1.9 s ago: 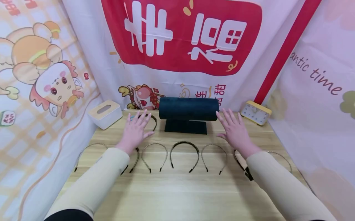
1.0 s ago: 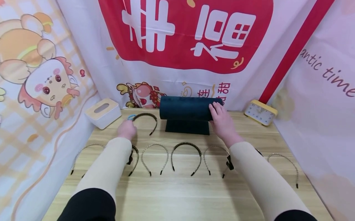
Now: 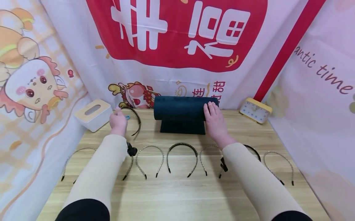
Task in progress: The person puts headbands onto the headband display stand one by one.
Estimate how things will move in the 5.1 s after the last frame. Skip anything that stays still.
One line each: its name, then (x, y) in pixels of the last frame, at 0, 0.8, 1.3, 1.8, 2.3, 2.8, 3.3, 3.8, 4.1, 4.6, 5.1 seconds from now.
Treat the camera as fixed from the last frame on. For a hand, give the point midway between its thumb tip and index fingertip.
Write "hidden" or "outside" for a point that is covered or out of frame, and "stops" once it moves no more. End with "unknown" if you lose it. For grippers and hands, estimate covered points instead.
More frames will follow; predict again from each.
dark gold-patterned headband: (139, 118) (139, 106) (137, 105) (139, 105) (148, 106) (164, 104) (177, 103) (179, 106) (179, 109) (182, 110) (187, 111)

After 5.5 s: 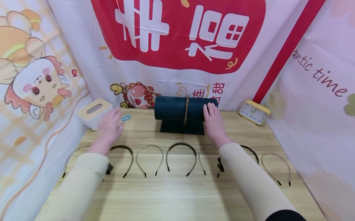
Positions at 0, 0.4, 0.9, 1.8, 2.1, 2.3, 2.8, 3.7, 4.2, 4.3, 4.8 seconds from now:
thin pale beaded headband: (79, 158) (79, 158) (85, 160) (79, 136) (126, 127) (133, 127) (143, 122) (154, 106) (164, 108) (165, 107) (167, 108)
left hand: (122, 118) (81, 143) (74, 153) (88, 121) (121, 121) (136, 121) (145, 115) (151, 100) (162, 98) (162, 98) (164, 101)

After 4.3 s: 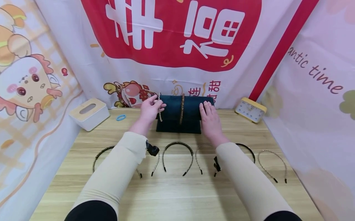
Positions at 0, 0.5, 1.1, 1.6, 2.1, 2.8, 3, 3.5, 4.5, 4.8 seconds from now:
thin pale beaded headband: (160, 107) (162, 108) (166, 107) (177, 108) stops
dark gold-patterned headband: (108, 158) (108, 158) (108, 158) (108, 158) (108, 158) (112, 159) (111, 160) (108, 158) (109, 135) (123, 127)
left hand: (157, 98) (158, 100) (165, 111) (176, 110) (166, 109) (109, 147) (108, 149) (100, 147) (104, 128) (119, 124)

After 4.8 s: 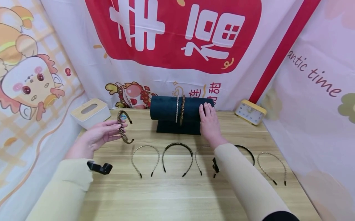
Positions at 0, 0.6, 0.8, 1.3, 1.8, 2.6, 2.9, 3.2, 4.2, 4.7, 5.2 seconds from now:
dark gold-patterned headband: (124, 126) (142, 110) (149, 108) (161, 107) (170, 109) (175, 109) stops
thin pale beaded headband: (145, 158) (145, 158) (145, 158) (145, 158) (145, 158) (145, 158) (145, 158) (145, 158) (145, 159) (142, 154) (138, 147)
left hand: (121, 123) (139, 106) (146, 104) (161, 102) (169, 101) (172, 103) (170, 102) (152, 107) (133, 150) (133, 144) (135, 135)

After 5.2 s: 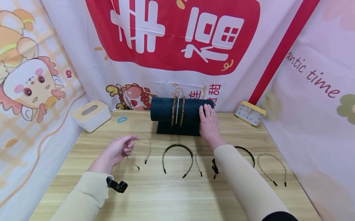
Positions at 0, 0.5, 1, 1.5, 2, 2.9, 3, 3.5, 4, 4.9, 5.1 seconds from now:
thin pale beaded headband: (138, 149) (141, 136) (144, 120) (151, 107) (160, 107) (165, 109) (164, 109) (170, 110) stops
left hand: (135, 136) (136, 127) (140, 112) (148, 102) (156, 100) (164, 110) (163, 112) (168, 112) (165, 109) (169, 144) (169, 144)

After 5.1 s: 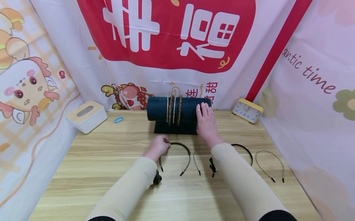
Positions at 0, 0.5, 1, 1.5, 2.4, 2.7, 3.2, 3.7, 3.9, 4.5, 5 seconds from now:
dark gold-patterned headband: (175, 155) (167, 157) (160, 168) (142, 152) (141, 112) (148, 108) (160, 109) (164, 109) stops
left hand: (167, 144) (158, 147) (152, 156) (134, 142) (138, 112) (145, 110) (157, 112) (160, 113) (158, 118) (184, 155) (188, 154)

